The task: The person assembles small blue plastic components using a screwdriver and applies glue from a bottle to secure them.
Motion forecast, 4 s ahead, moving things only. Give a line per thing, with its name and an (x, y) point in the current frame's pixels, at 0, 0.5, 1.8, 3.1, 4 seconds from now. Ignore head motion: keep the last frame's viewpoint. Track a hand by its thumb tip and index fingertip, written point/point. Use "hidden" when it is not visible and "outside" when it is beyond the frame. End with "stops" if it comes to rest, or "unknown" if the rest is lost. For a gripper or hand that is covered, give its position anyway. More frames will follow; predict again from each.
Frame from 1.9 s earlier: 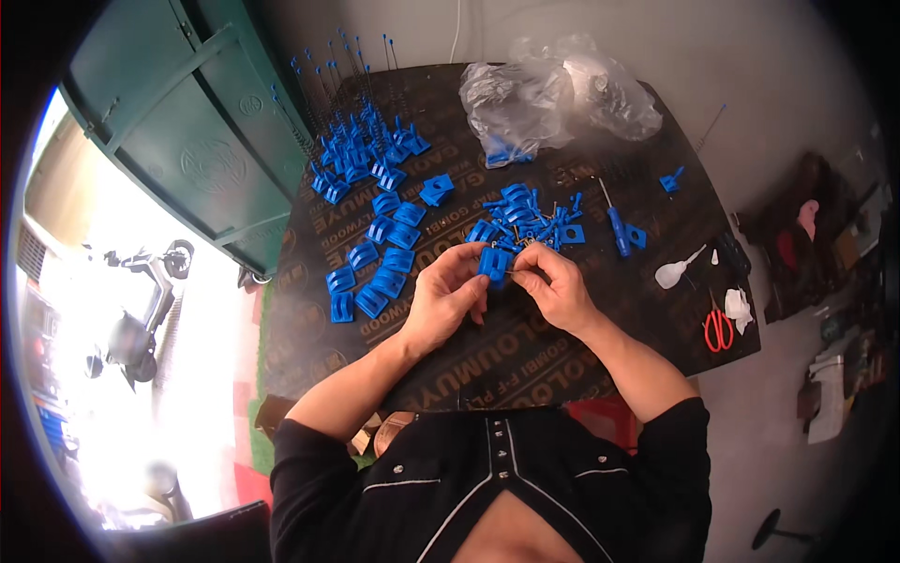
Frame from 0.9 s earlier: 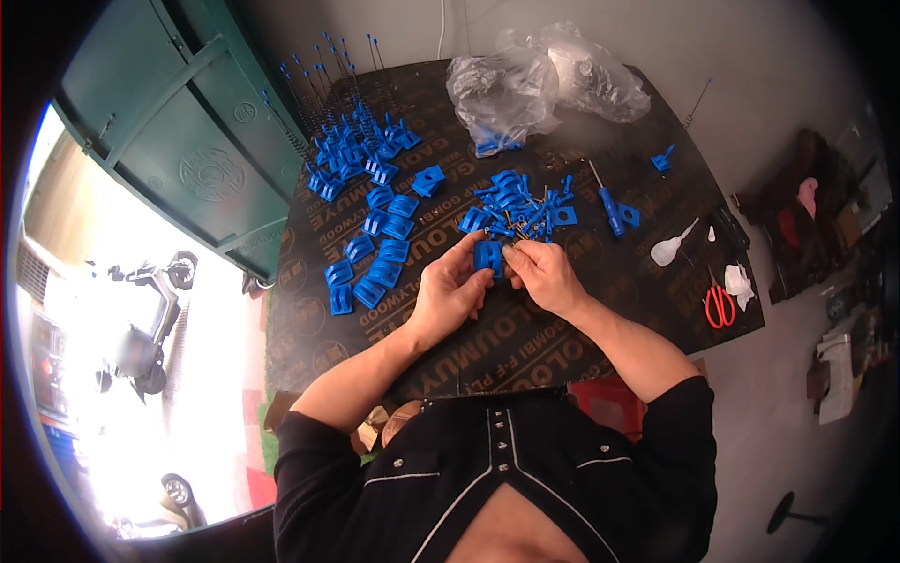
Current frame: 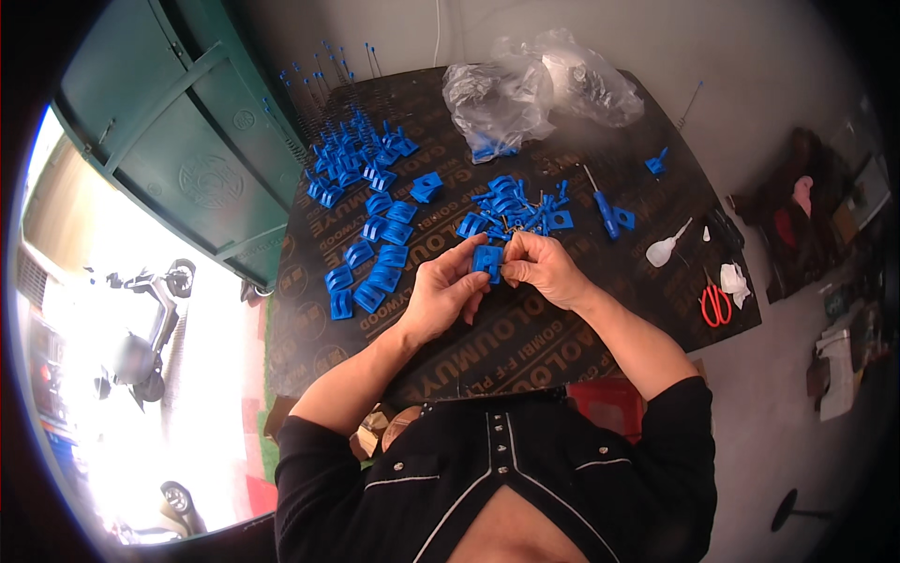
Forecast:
left hand: (485, 277)/(483, 237) (488, 278)/(483, 239) (483, 273)/(481, 234) (472, 255)/(477, 257) (479, 273)/(477, 239)

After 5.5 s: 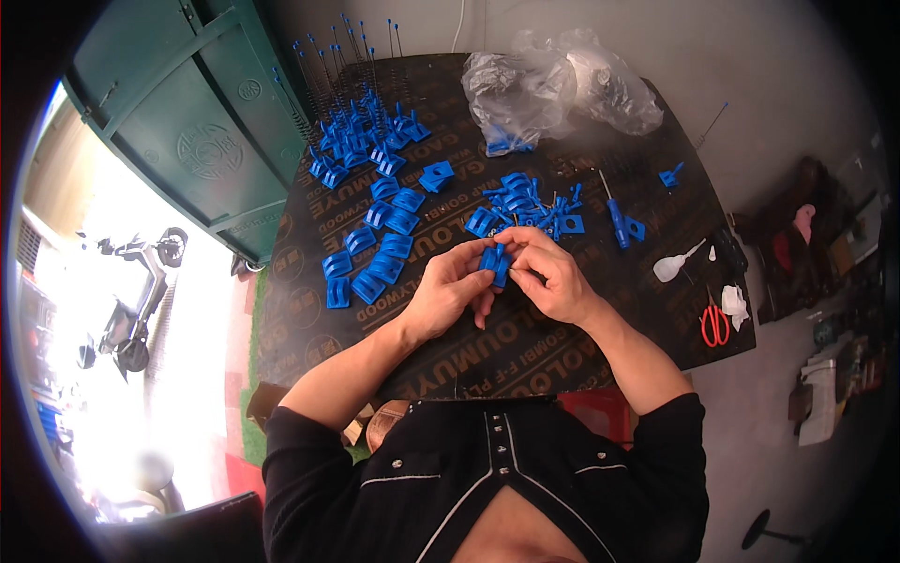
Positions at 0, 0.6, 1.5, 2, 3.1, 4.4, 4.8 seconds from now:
left hand: (490, 272)/(495, 245) (491, 273)/(496, 247) (491, 274)/(496, 247) (491, 273)/(494, 246) (497, 280)/(501, 245) (474, 251)/(494, 260) (485, 259)/(494, 260)
right hand: (515, 272)/(522, 274) (513, 275)/(520, 277) (513, 276)/(519, 276) (512, 277)/(520, 276) (507, 279)/(520, 261) (509, 263)/(498, 244) (508, 260)/(496, 240)

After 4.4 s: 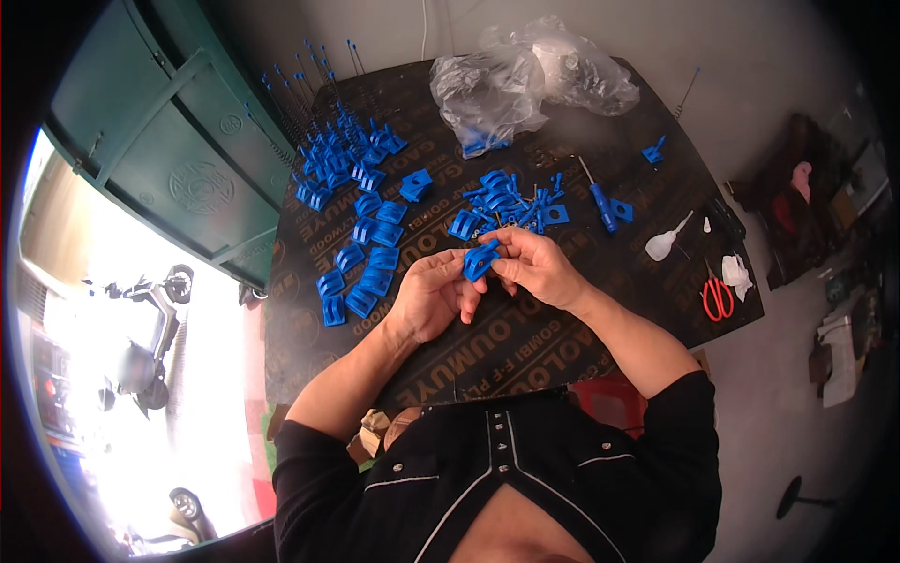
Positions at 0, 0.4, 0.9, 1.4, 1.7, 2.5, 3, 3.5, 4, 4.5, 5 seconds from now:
blue plastic clip assembly: (480, 260) (483, 256) (482, 258) (483, 259) (482, 260) (482, 260) (494, 254) (542, 199) (536, 200) (529, 205) (522, 216)
left hand: (458, 255)/(480, 261) (469, 261)/(480, 261) (472, 264)/(478, 264) (467, 262)/(478, 265) (466, 261)/(477, 265) (470, 264)/(479, 266) (472, 266)/(476, 261) (461, 244)/(466, 236) (448, 236)/(449, 232) (466, 237)/(461, 239) (460, 237)/(458, 240)
right hand: (494, 262)/(482, 244) (493, 260)/(479, 241) (494, 263)/(481, 243) (492, 262)/(481, 244) (493, 259)/(480, 242) (492, 258)/(480, 245) (506, 236)/(495, 238) (555, 184)/(543, 184) (547, 186)/(536, 186) (539, 191)/(528, 192) (533, 198)/(521, 200)

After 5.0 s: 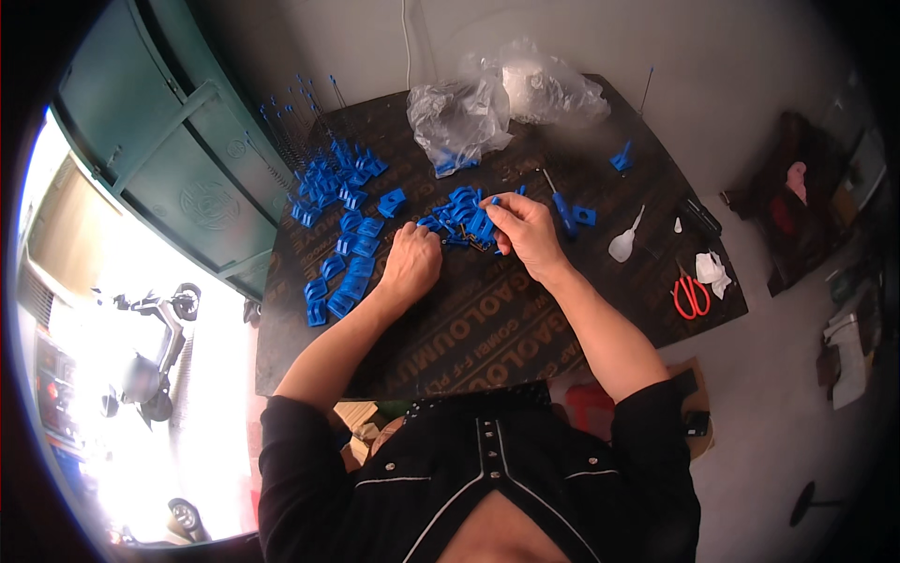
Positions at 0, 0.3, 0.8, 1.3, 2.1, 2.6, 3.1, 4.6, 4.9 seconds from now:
blue plastic clip assembly: (481, 224) (479, 227) (473, 236) (460, 255) (460, 260) (458, 255) stops
left hand: (433, 249)/(431, 252) (433, 249)/(431, 250) (438, 248)/(437, 245) (445, 251)/(450, 251) (447, 255)/(451, 255) (459, 266)/(451, 253) (460, 268)/(447, 250) (450, 256)/(448, 247) (460, 263)/(453, 250)
right hand: (490, 207)/(481, 209) (489, 211)/(481, 214) (483, 223)/(474, 222) (468, 241)/(462, 239) (463, 244)/(459, 243) (464, 244)/(460, 243) (465, 241)/(459, 243) (498, 235)/(491, 231) (489, 238)/(479, 230)

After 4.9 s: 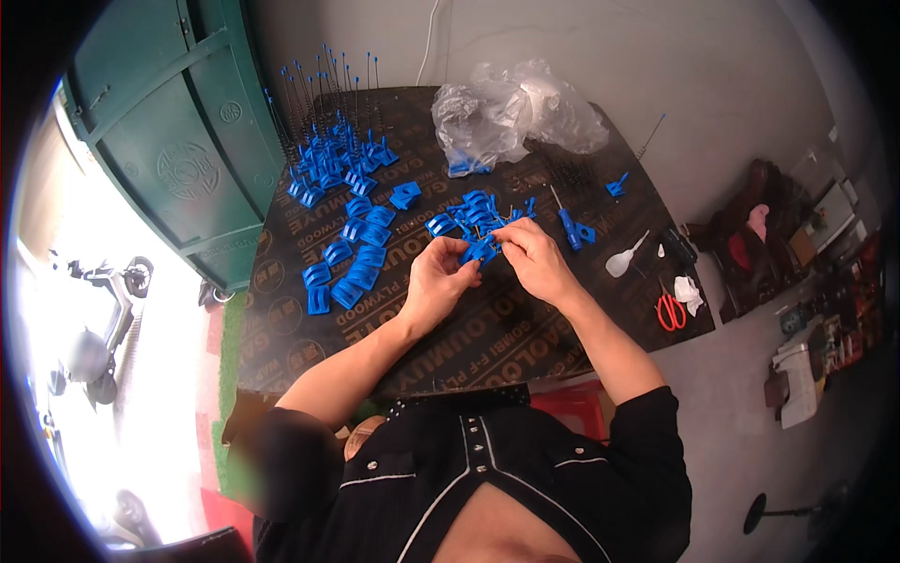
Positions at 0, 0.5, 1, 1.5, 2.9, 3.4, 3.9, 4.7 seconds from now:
blue plastic clip assembly: (478, 252) (475, 253) (469, 250) (461, 241) (464, 245) (465, 246) (466, 248) (472, 251)
blue-handled screwdriver: (565, 220) (565, 220) (564, 219) (564, 220) (510, 293) (511, 295) (509, 299) (516, 305)
left hand: (478, 263)/(469, 250) (473, 262)/(467, 252) (465, 259)/(460, 250) (456, 250)/(450, 241) (463, 258)/(453, 244) (464, 259)/(452, 245) (465, 263)/(452, 246) (469, 269)/(459, 249)
right hand: (507, 242)/(498, 234) (506, 236)/(498, 224) (566, 232)/(577, 225) (573, 239)/(581, 241) (522, 312)/(525, 298) (521, 316)/(529, 301) (523, 315)/(526, 303) (533, 314)/(531, 304)

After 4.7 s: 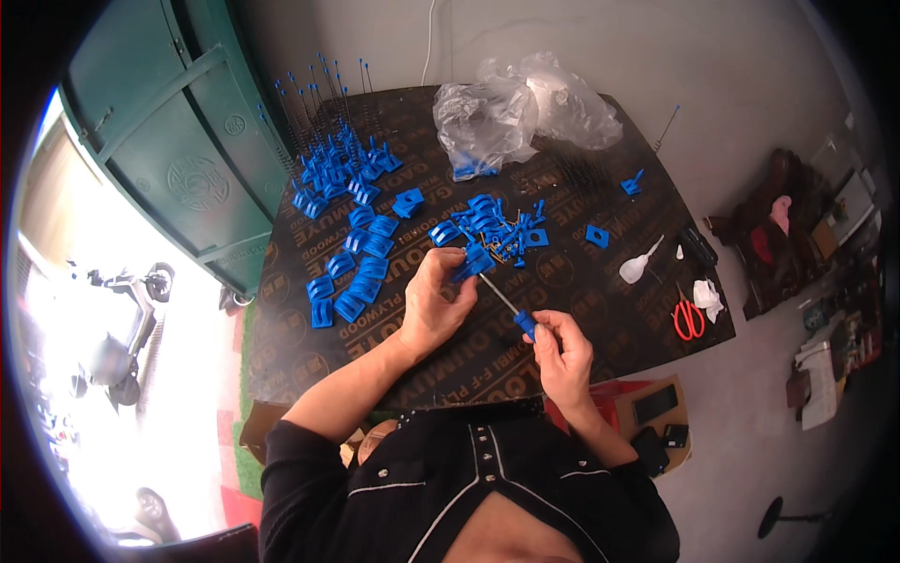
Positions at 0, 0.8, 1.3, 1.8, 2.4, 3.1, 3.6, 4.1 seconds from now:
right hand: (538, 327)/(537, 315) (525, 338)/(531, 319) (528, 337)/(532, 323) (525, 341)/(530, 323) (535, 333)/(539, 315) stops

